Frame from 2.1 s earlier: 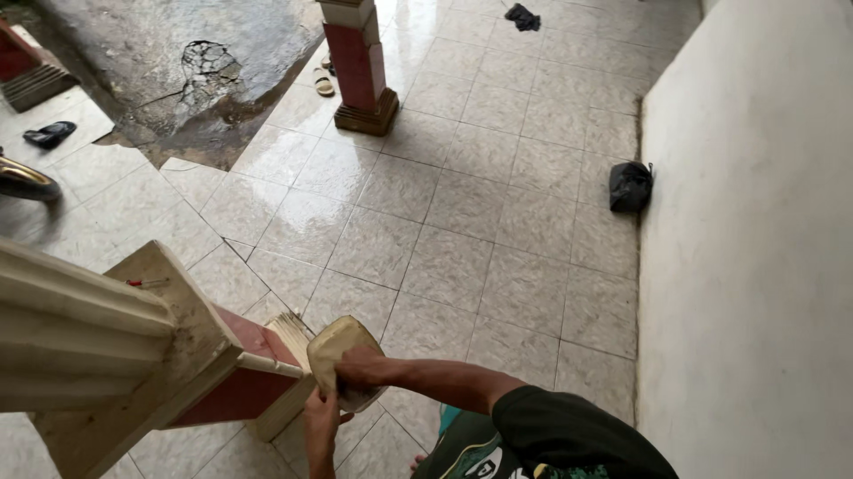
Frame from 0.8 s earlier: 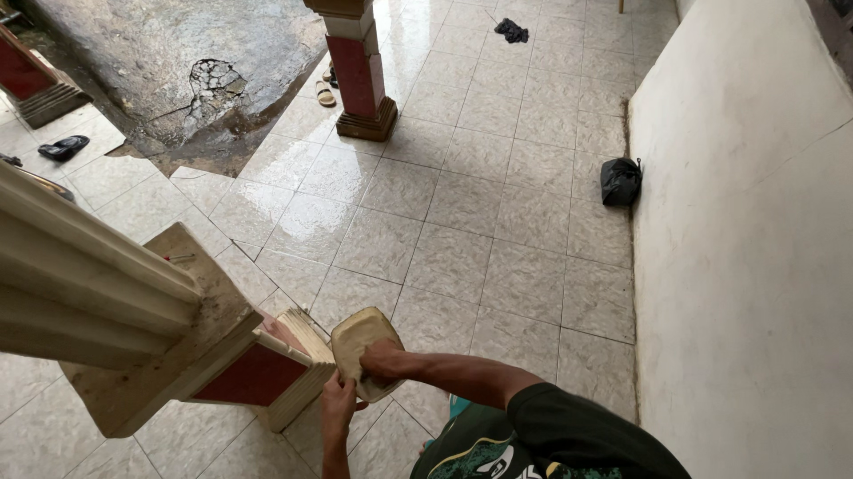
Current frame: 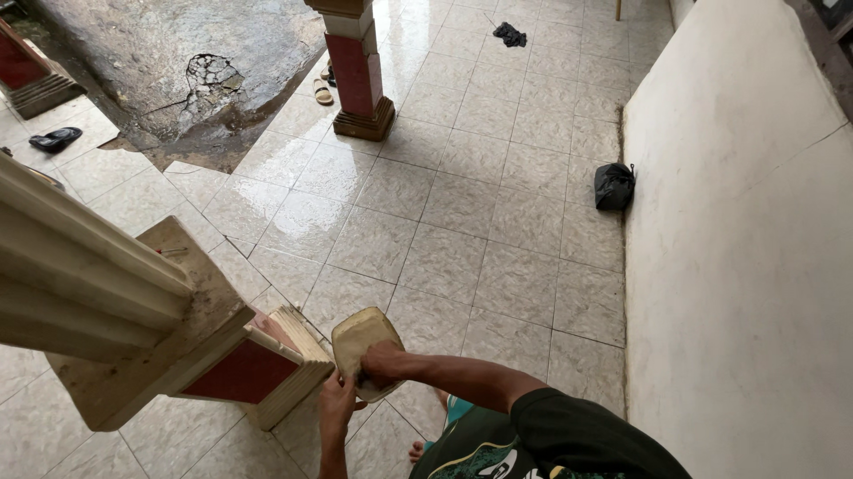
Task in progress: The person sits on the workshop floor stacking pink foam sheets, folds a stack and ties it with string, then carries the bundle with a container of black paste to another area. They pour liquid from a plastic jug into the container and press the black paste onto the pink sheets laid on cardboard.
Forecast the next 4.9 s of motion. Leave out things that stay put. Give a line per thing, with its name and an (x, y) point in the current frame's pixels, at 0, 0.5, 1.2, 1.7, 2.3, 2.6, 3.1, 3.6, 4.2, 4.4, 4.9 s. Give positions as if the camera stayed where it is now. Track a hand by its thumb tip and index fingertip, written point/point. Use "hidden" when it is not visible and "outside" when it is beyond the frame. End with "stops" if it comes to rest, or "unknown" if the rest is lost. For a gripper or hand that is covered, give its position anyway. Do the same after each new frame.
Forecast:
beige plastic container: (368, 353) (371, 350) (359, 360) (309, 398) (217, 465) outside outside outside outside outside outside
small black crumpled wad: (367, 375) (362, 359) (359, 375) (303, 411) outside outside outside outside outside outside outside
left hand: (352, 374)/(355, 367) (357, 373)/(358, 365) (345, 381)/(347, 375) (299, 425)/(303, 424) outside outside outside outside outside outside outside
right hand: (364, 375)/(366, 369) (359, 364)/(363, 355) (354, 382)/(355, 375) (298, 417)/(299, 414) outside/(209, 466) outside outside outside outside outside outside

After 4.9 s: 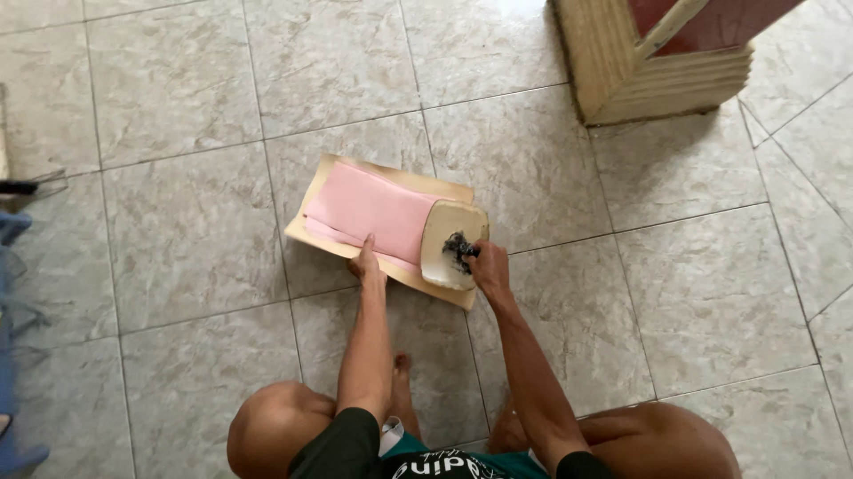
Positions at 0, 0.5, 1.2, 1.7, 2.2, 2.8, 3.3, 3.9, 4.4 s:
beige plastic container: (454, 245) (534, 235) outside outside outside outside outside outside outside
pink sheets on tan cardboard: (380, 224) (458, 192) outside outside outside outside outside outside outside
small black crumpled wad: (460, 250) (537, 245) outside outside outside outside outside outside outside
left hand: (371, 224)/(361, 232) (462, 192)/(437, 186) outside outside outside outside outside outside outside
right hand: (462, 254)/(470, 248) (539, 254)/(553, 251) outside outside outside outside outside outside outside

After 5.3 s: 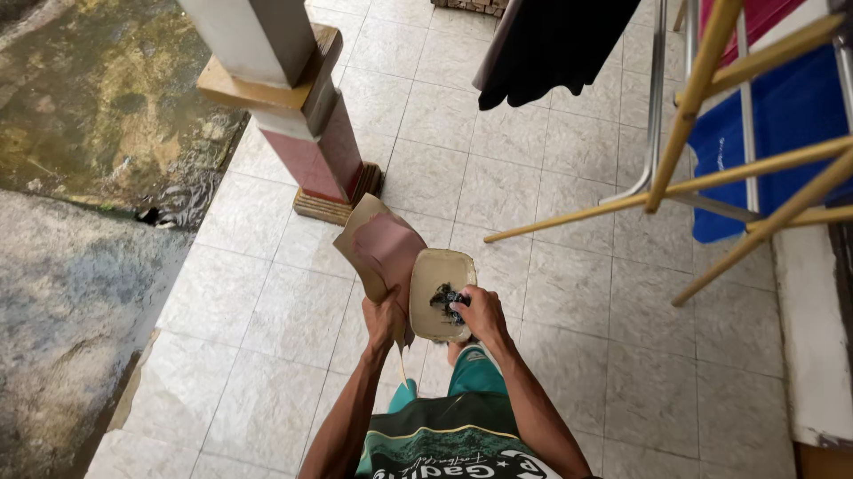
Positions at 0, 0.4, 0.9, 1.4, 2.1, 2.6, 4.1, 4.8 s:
beige plastic container: (443, 294) (443, 197) (429, 85) (423, 9) outside outside outside outside
pink sheets on tan cardboard: (384, 255) (389, 166) (381, 56) outside outside outside outside outside
small black crumpled wad: (449, 302) (450, 197) (434, 91) (430, 14) outside outside outside hidden
black cloth shorts: (468, 382) (468, 382) (468, 382) (468, 382) (468, 382) (468, 382) (468, 382) (415, 74)
left hand: (397, 287)/(394, 281) (406, 181)/(400, 176) (394, 65)/(389, 68) outside outside outside (462, 12)/(457, 17) (423, 82)/(412, 59)
right hand: (453, 306)/(463, 295) (454, 201)/(462, 193) (437, 94)/(445, 91) (433, 15)/(441, 11) outside outside outside (489, 10)/(490, 3)

